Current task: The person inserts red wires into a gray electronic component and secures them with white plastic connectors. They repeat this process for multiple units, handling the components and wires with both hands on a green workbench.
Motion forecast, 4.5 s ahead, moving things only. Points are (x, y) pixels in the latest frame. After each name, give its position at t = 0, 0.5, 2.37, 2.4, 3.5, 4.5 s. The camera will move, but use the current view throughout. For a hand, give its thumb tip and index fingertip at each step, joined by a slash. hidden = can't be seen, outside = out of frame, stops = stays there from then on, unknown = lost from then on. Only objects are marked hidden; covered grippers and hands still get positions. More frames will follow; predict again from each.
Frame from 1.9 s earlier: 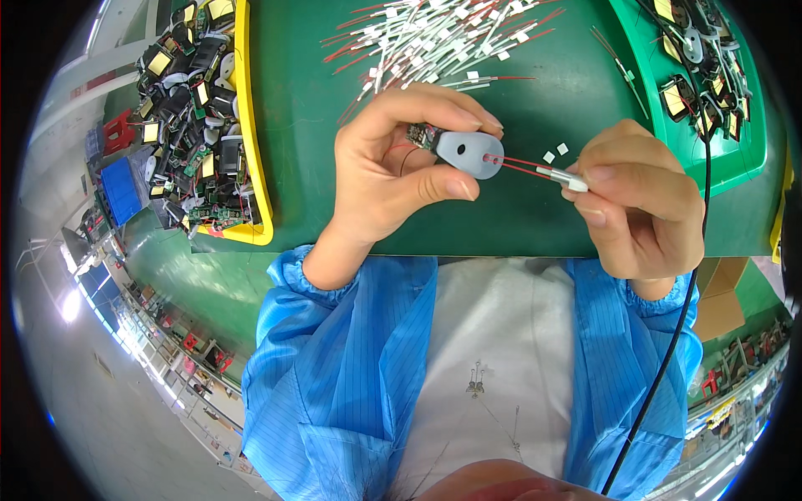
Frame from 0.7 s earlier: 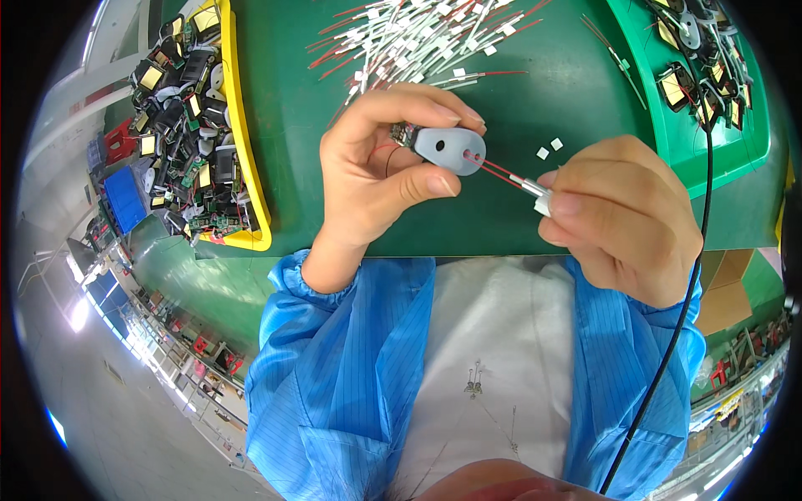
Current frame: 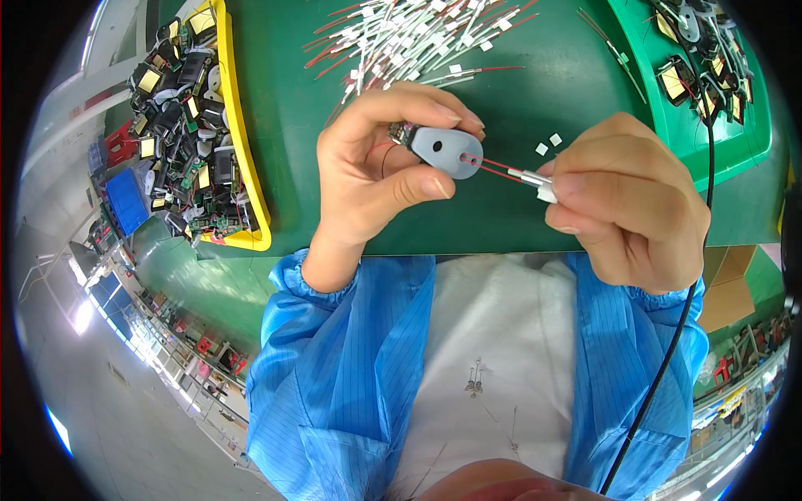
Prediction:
black electronic module with gray cap: (439, 148) (437, 150) (448, 169) (449, 170) (459, 156) (456, 147)
white strip with red wires: (536, 182) (534, 186) (535, 203) (534, 204) (521, 176) (526, 152)
left hand: (454, 195)/(440, 113) (442, 206)/(446, 111) (423, 210)/(466, 132) (424, 209)/(468, 132) (455, 182)/(476, 113) (482, 191)/(467, 110)
right hand: (540, 213)/(570, 187) (548, 208)/(569, 181) (556, 219)/(572, 185) (555, 219)/(570, 186) (536, 182)/(547, 155) (519, 170)/(509, 135)

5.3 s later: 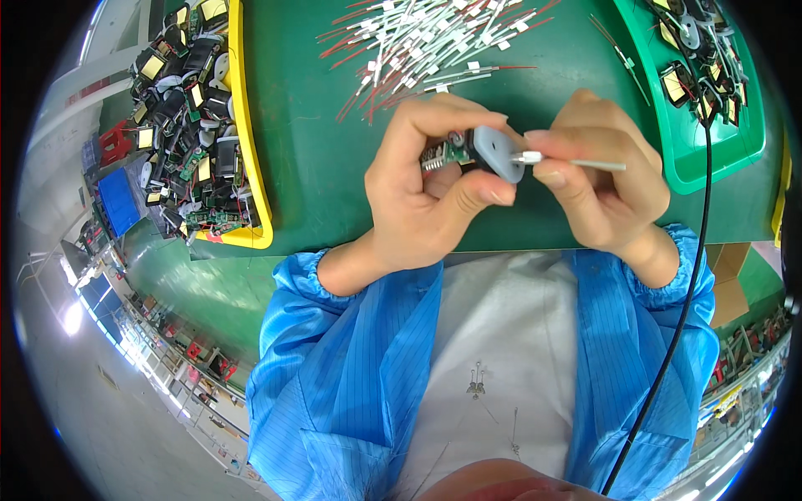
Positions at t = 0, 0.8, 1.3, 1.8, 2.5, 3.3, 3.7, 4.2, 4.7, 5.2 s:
black electronic module with gray cap: (480, 152) (489, 160) (493, 154) (490, 183) (481, 182) (483, 172) (481, 181) (489, 197) (489, 207) (502, 210)
white strip with red wires: (551, 160) (555, 164) (561, 158) (558, 193) (550, 167) (559, 157) (565, 165) (565, 183) (536, 230) (561, 193)
left hand: (514, 202)/(489, 121) (515, 199)/(500, 127) (492, 180)/(507, 144) (501, 236)/(505, 160) (522, 210)/(500, 140) (528, 203)/(484, 130) (528, 215)/(493, 140) (530, 217)/(505, 149) (507, 278)/(507, 176) (522, 217)/(518, 168)
right hand: (538, 170)/(542, 140) (530, 172)/(537, 147) (545, 170)/(549, 143) (541, 217)/(536, 176) (533, 177)/(535, 156) (602, 163)/(571, 129) (592, 178)/(575, 125) (549, 194)/(550, 162) (538, 233)/(551, 212) (538, 199)/(543, 172)

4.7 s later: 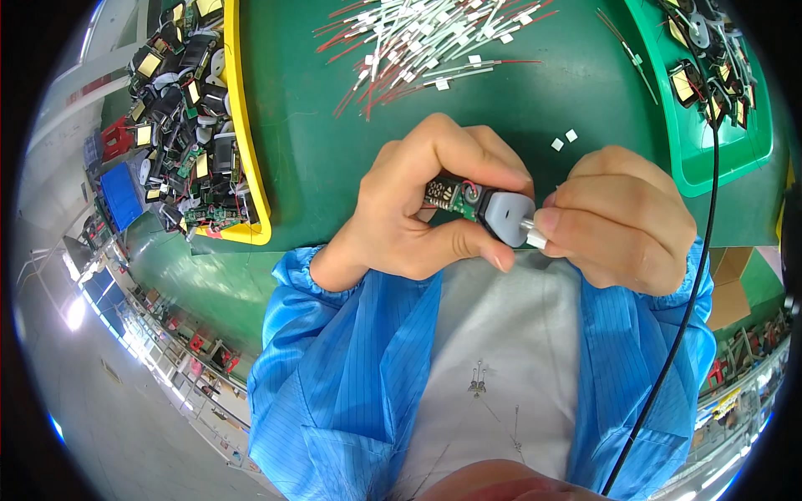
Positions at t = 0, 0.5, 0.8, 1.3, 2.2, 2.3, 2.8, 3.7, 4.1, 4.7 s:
black electronic module with gray cap: (489, 209) (502, 212) (490, 180) (490, 154) (478, 129) (481, 130) (492, 132) hidden hidden hidden
white strip with red wires: (538, 234) (565, 196) (565, 192) (563, 150) (541, 110) (544, 115) (559, 125) hidden hidden hidden
white strip with red wires: (480, 63) (480, 63) (480, 63) (480, 63) (480, 63) (480, 63) (480, 63) (480, 63) (480, 63) (511, 89)
left hand: (506, 282)/(508, 177) (524, 218)/(519, 169) (526, 253)/(501, 154) (526, 204)/(490, 124) (470, 151)/(490, 118) (471, 148)/(493, 120) (512, 170)/(488, 108) (366, 99)/(367, 70) (215, 109)/(194, 97) (225, 95)/(200, 99)
right hand: (539, 236)/(553, 216) (540, 202)/(546, 174) (544, 193)/(547, 169) (548, 158)/(546, 136) (539, 158)/(545, 130) (535, 156)/(541, 133) (549, 149)/(547, 124) (582, 61)/(564, 30) (504, 88)/(493, 62) (541, 99)/(527, 80)

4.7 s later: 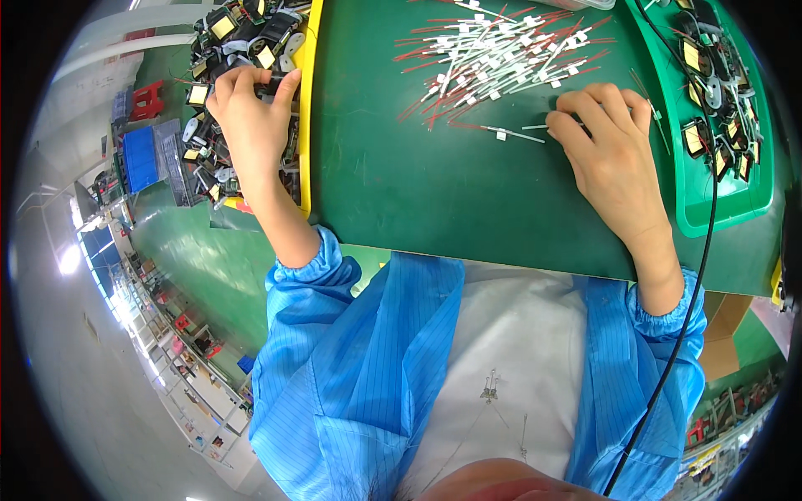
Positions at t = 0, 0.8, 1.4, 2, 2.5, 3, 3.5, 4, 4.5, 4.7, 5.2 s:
black electronic module with gray cap: (266, 86) (514, 106) (491, 109) (510, 105) (513, 152) (509, 192) (517, 188) (516, 184) (527, 162) (535, 153) (536, 167)
white strip with red wires: (559, 125) (614, 126) (632, 131) (631, 118) (634, 150) (570, 194) (579, 188) (579, 186) (609, 161) (656, 174) (640, 180)
left hand: (294, 76)/(269, 74) (494, 89)/(515, 74) (524, 137)/(517, 59) (509, 109)/(524, 87) (527, 158)/(534, 124) (537, 228)/(541, 217) (551, 213)/(551, 208) (554, 212)/(554, 211) (548, 198)/(551, 133) (551, 203)/(551, 126) (554, 216)/(553, 143)
right hand: (575, 139)/(567, 121) (621, 125)/(605, 114) (656, 118)/(623, 102) (657, 129)/(631, 96) (654, 172)/(645, 140) (589, 200)/(573, 188) (615, 162)/(575, 159) (612, 161)/(575, 153) (631, 181)/(607, 148) (676, 198)/(658, 146) (651, 213)/(648, 162)

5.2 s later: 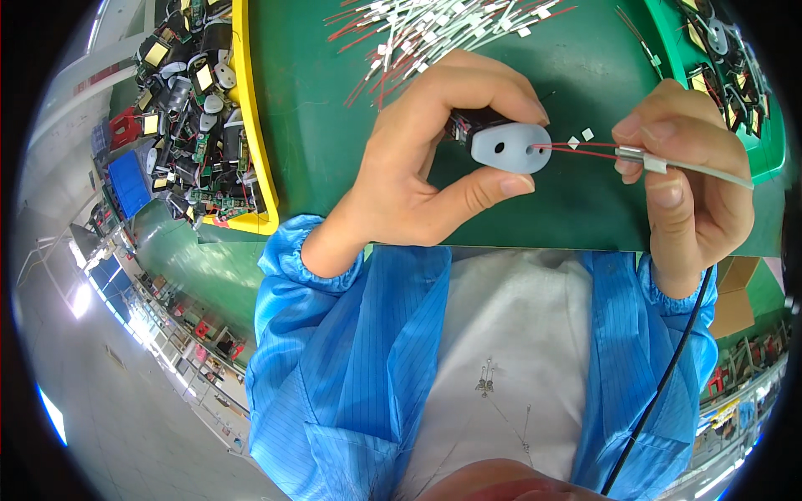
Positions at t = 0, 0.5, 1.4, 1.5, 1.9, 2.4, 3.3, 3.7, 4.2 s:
black electronic module with gray cap: (500, 140) (447, 150) (461, 191) (455, 182) (494, 142) (501, 150) (502, 149) (504, 147) (500, 141)
white strip with red wires: (644, 158) (626, 163) (606, 170) (653, 146) (659, 182) (642, 194) (644, 186) (623, 203) (612, 202)
left hand: (532, 198)/(518, 105) (509, 158)/(504, 137) (518, 216)/(519, 205) (513, 200)/(515, 185) (530, 218)/(522, 104) (534, 229)/(531, 116) (534, 221)/(531, 112) stops
right hand: (660, 195)/(652, 123) (642, 198)/(624, 136) (643, 174)/(601, 134) (687, 162)/(641, 112) (677, 235)/(671, 145) (658, 236)/(658, 169) (661, 227)/(662, 169) (634, 228)/(644, 186) (623, 230)/(632, 191)

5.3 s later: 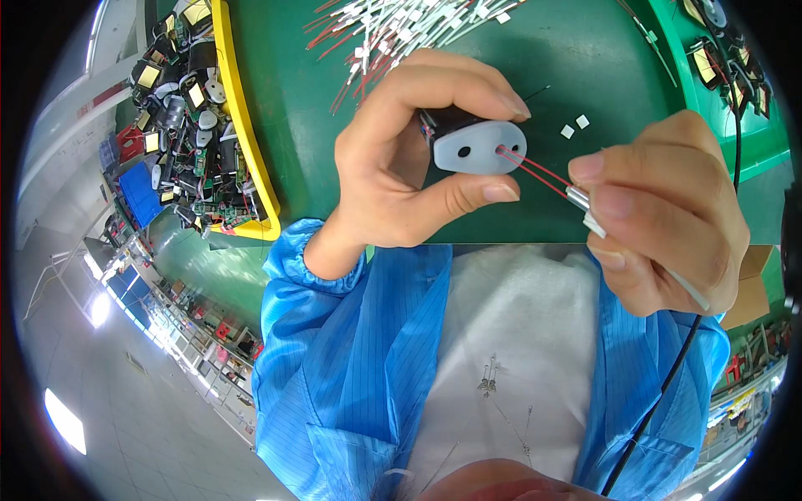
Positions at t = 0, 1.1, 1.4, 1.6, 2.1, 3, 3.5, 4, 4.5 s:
black electronic module with gray cap: (471, 142) (475, 137) (489, 144) (485, 134) (489, 142) (483, 177) (491, 179) (473, 132) (481, 136)
white strip with red wires: (589, 212) (577, 202) (575, 165) (574, 148) (574, 157) (534, 182) (545, 171) (561, 128) (560, 136)
left hand: (517, 219)/(495, 98) (519, 196)/(508, 100) (528, 203)/(518, 105) (527, 198)/(506, 96) (526, 189)/(510, 106) (521, 225)/(506, 136) (518, 192)/(507, 130) (522, 180)/(486, 93) (526, 183)/(495, 100)
right hand: (600, 244)/(610, 199) (589, 216)/(594, 195) (563, 173)/(546, 133) (570, 163)/(552, 121) (566, 172)/(566, 130) (547, 195)/(546, 160) (540, 181)/(534, 147) (543, 159)/(547, 108) (542, 148)/(547, 116)

